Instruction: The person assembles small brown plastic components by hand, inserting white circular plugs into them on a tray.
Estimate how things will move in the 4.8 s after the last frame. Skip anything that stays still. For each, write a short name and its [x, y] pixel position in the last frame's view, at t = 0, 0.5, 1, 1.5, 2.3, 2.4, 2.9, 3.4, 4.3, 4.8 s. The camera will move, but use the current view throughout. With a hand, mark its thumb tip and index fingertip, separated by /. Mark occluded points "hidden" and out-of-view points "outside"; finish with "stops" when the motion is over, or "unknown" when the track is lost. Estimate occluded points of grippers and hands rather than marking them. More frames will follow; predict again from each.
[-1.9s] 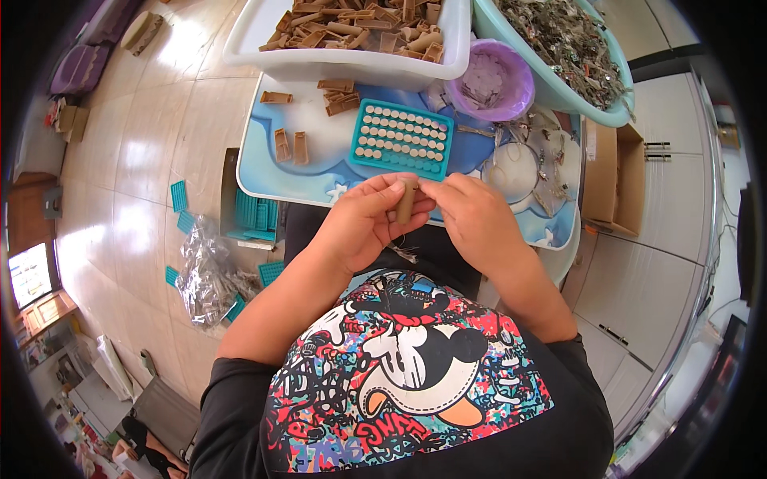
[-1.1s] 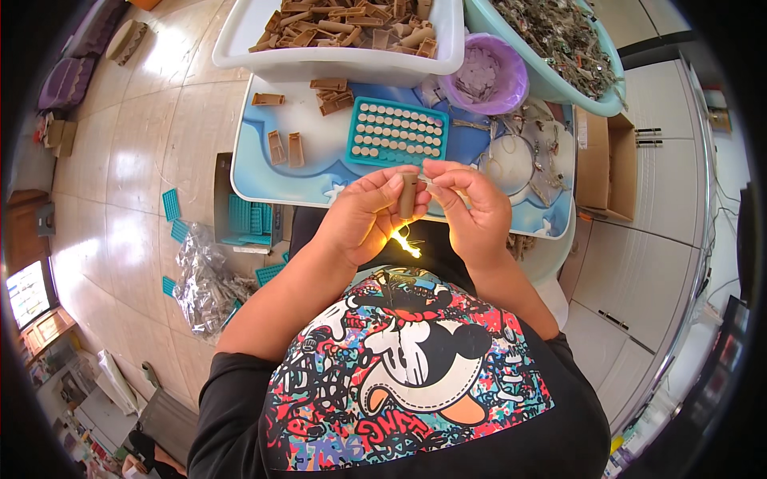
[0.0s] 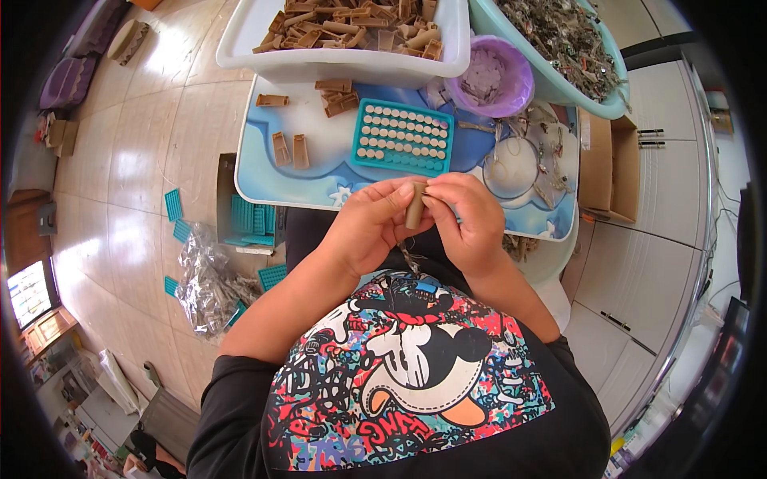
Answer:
brown cork-shaped light with wire: [415, 206] [415, 211] [557, 265] hidden hidden hidden hidden hidden hidden hidden
brown plastic half shell: [280, 148] [280, 148] [278, 148] [263, 140] [427, 188] [419, 189] [410, 190] [395, 194] [395, 206] [378, 179]
LED wire bundle with circuit board: hidden hidden hidden [557, 181] [449, 239] [433, 240] [418, 249] [386, 251] [377, 256] [388, 214]
left hand: [408, 182]/[431, 184] [407, 182]/[427, 193] [271, 161]/[285, 140] [275, 139]/[267, 130] [442, 186]/[448, 182] [432, 188]/[440, 187] [418, 191]/[427, 196] [389, 167]/[419, 170] [394, 179]/[416, 177] [368, 160]/[382, 158]
right hand: [433, 194]/[437, 191] [425, 202]/[428, 187] [561, 249]/[561, 247] [564, 192]/[567, 189] [445, 209]/[452, 208] [436, 214]/[444, 211] [439, 196]/[442, 184] [425, 194]/[432, 189] [408, 191]/[414, 185] [392, 217]/[406, 206]

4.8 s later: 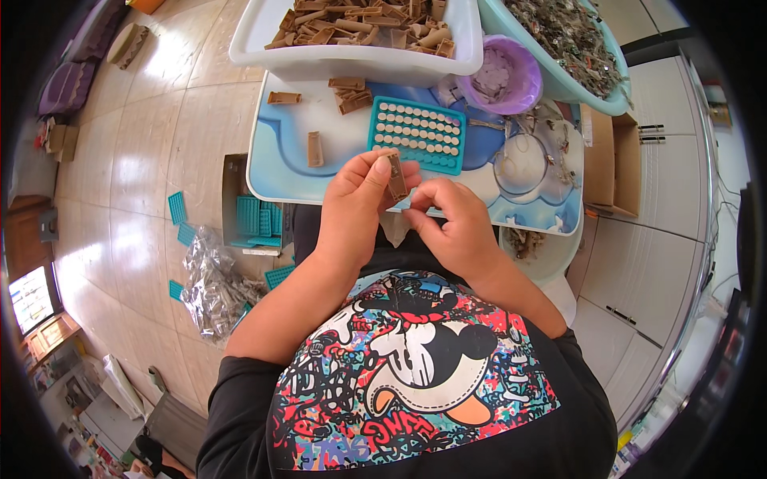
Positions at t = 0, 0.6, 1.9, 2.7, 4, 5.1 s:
brown plastic half shell: [395, 176] [393, 176] [392, 189] [393, 184] [394, 185] [350, 195]
LED wire bundle with circuit board: [405, 211] [401, 211] [407, 227] [406, 220] [408, 218] [368, 226]
left hand: [385, 158]/[397, 156] [380, 158]/[394, 158] [381, 168]/[398, 167] [384, 166]/[398, 164] [384, 166]/[400, 166] [343, 177]/[358, 175]
right hand: [409, 214]/[423, 202] [408, 215]/[406, 201] [431, 158]/[439, 152] [422, 148]/[425, 143] [406, 170]/[414, 164] [337, 140]/[342, 129]

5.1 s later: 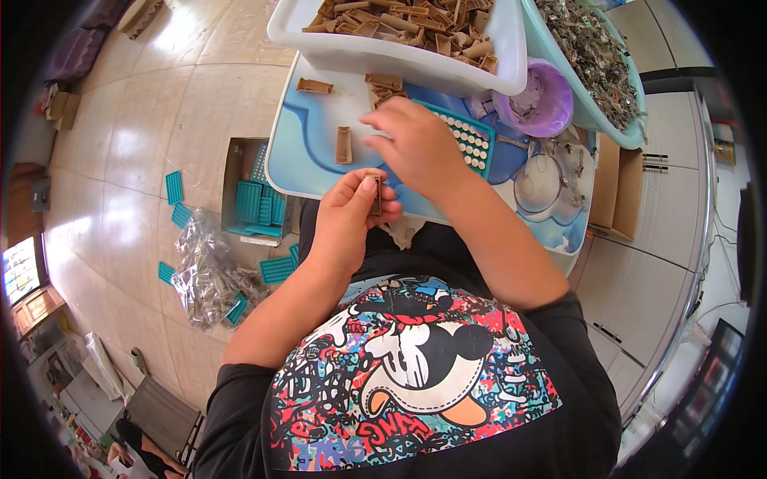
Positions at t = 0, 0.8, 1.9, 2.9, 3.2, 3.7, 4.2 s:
brown plastic half shell: [375, 196] [397, 196] [431, 203] [456, 199] [454, 193] [437, 200] [442, 207]
brown plastic half shell: [344, 145] [405, 195] [435, 204] [459, 199] [456, 193] [440, 201] [444, 207]
LED wire bundle with circuit board: [391, 230] [414, 244] [431, 246] [436, 245] [437, 251] [430, 242] [440, 251]
left hand: [371, 177]/[384, 177] [392, 173]/[406, 175] [426, 180]/[444, 172] [456, 210]/[458, 184] [451, 197]/[458, 176] [435, 186]/[444, 184] [436, 189]/[451, 190]
right hand: [369, 139]/[375, 128] [410, 218]/[419, 195] [426, 225]/[437, 169] [465, 196]/[464, 181] [524, 102]/[525, 94] [522, 84]/[527, 83] [484, 185]/[482, 184]

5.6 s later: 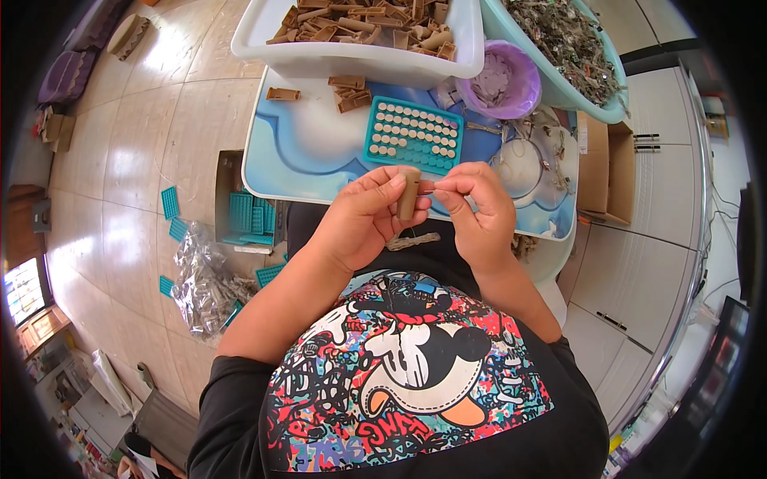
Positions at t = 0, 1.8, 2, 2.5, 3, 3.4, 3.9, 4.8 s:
brown plastic half shell: [407, 196] [412, 202] [415, 194] [476, 171] hidden hidden hidden hidden
brown plastic half shell: [409, 196] [413, 202] [416, 194] [476, 171] hidden hidden hidden hidden
brown plastic half shell: hidden hidden hidden hidden hidden [329, 108] [371, 147] [402, 232]
LED wire bundle with circuit board: hidden hidden hidden hidden hidden [562, 182] [575, 166] [464, 173]
left hand: [396, 174]/[415, 176] [404, 181]/[418, 186] [398, 174]/[409, 177] [374, 152]/[372, 137] [337, 119]/[340, 98] [327, 121]/[322, 106] [361, 155]/[373, 134] [427, 188]/[433, 186]
right hand: [439, 190]/[443, 186] [426, 191]/[433, 186] [422, 187]/[426, 176] [483, 186]/[493, 170] [561, 242]/[562, 241] [567, 194]/[575, 184] [573, 178]/[570, 170] [477, 198]/[470, 178]

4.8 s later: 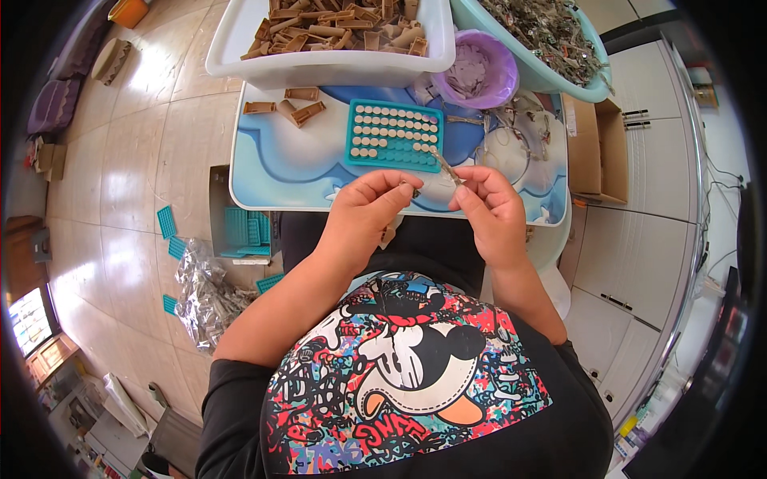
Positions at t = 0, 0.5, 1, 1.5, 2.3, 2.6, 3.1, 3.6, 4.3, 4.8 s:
brown plastic half shell: [388, 232] [358, 216] [367, 224] [374, 230] [362, 242] [366, 241] [365, 229] [362, 226] [385, 188] [390, 199]
LED wire bundle with circuit board: [446, 168] [416, 234] [394, 261] [395, 281] [379, 263] [394, 238] [415, 248] [401, 253] [417, 241] [402, 250]
left hand: [410, 186]/[416, 183] [379, 165]/[391, 159] [394, 179]/[410, 187] [395, 181]/[404, 203] [390, 199]/[398, 180] [389, 195]/[400, 181] [373, 177]/[383, 185] [366, 176]/[370, 188] [372, 184]/[372, 173] [382, 196]/[392, 179]
right hand: [462, 191]/[453, 172] [451, 217]/[441, 211] [431, 202]/[427, 190] [411, 200]/[410, 194] [420, 189]/[411, 187] [418, 187]/[412, 184] [425, 184]/[425, 184] [388, 235]/[397, 227] [425, 201]/[427, 201] [407, 205]/[411, 204]

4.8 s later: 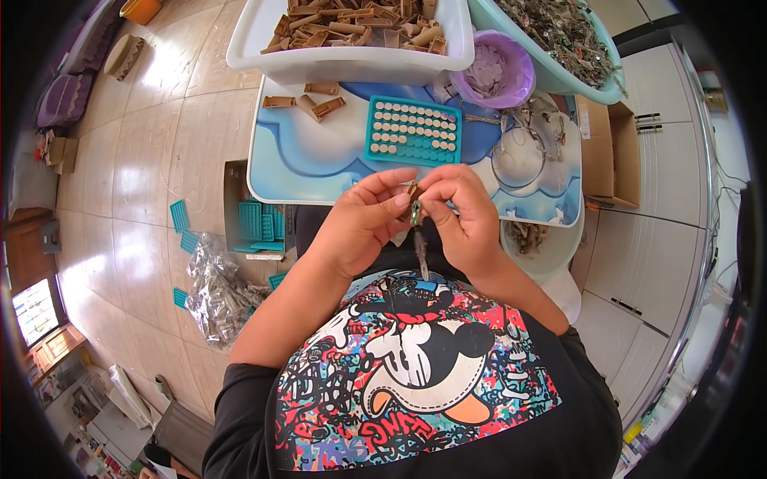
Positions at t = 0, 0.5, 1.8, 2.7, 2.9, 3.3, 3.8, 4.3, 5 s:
brown plastic half shell: [409, 195] [409, 201] [403, 199] [386, 182] [388, 182] [388, 183] [390, 182] [379, 180] [376, 177]
LED wire bundle with circuit board: [421, 245] [416, 239] [425, 249] [409, 198] [407, 198] [402, 204] [395, 213] stops
left hand: [402, 192]/[411, 175] [399, 188]/[413, 170] [396, 184]/[400, 173] [381, 169]/[376, 157] [383, 170]/[378, 157] [382, 169]/[379, 157] [383, 170]/[385, 157] [369, 165]/[376, 157] [367, 164]/[375, 157]
right hand: [427, 201]/[431, 200] [429, 184]/[437, 181] [416, 197]/[429, 183] [412, 200]/[422, 193] [408, 207]/[417, 198] [407, 215]/[413, 201] [395, 219]/[398, 202] [412, 144]/[414, 133] [399, 159]/[398, 148]

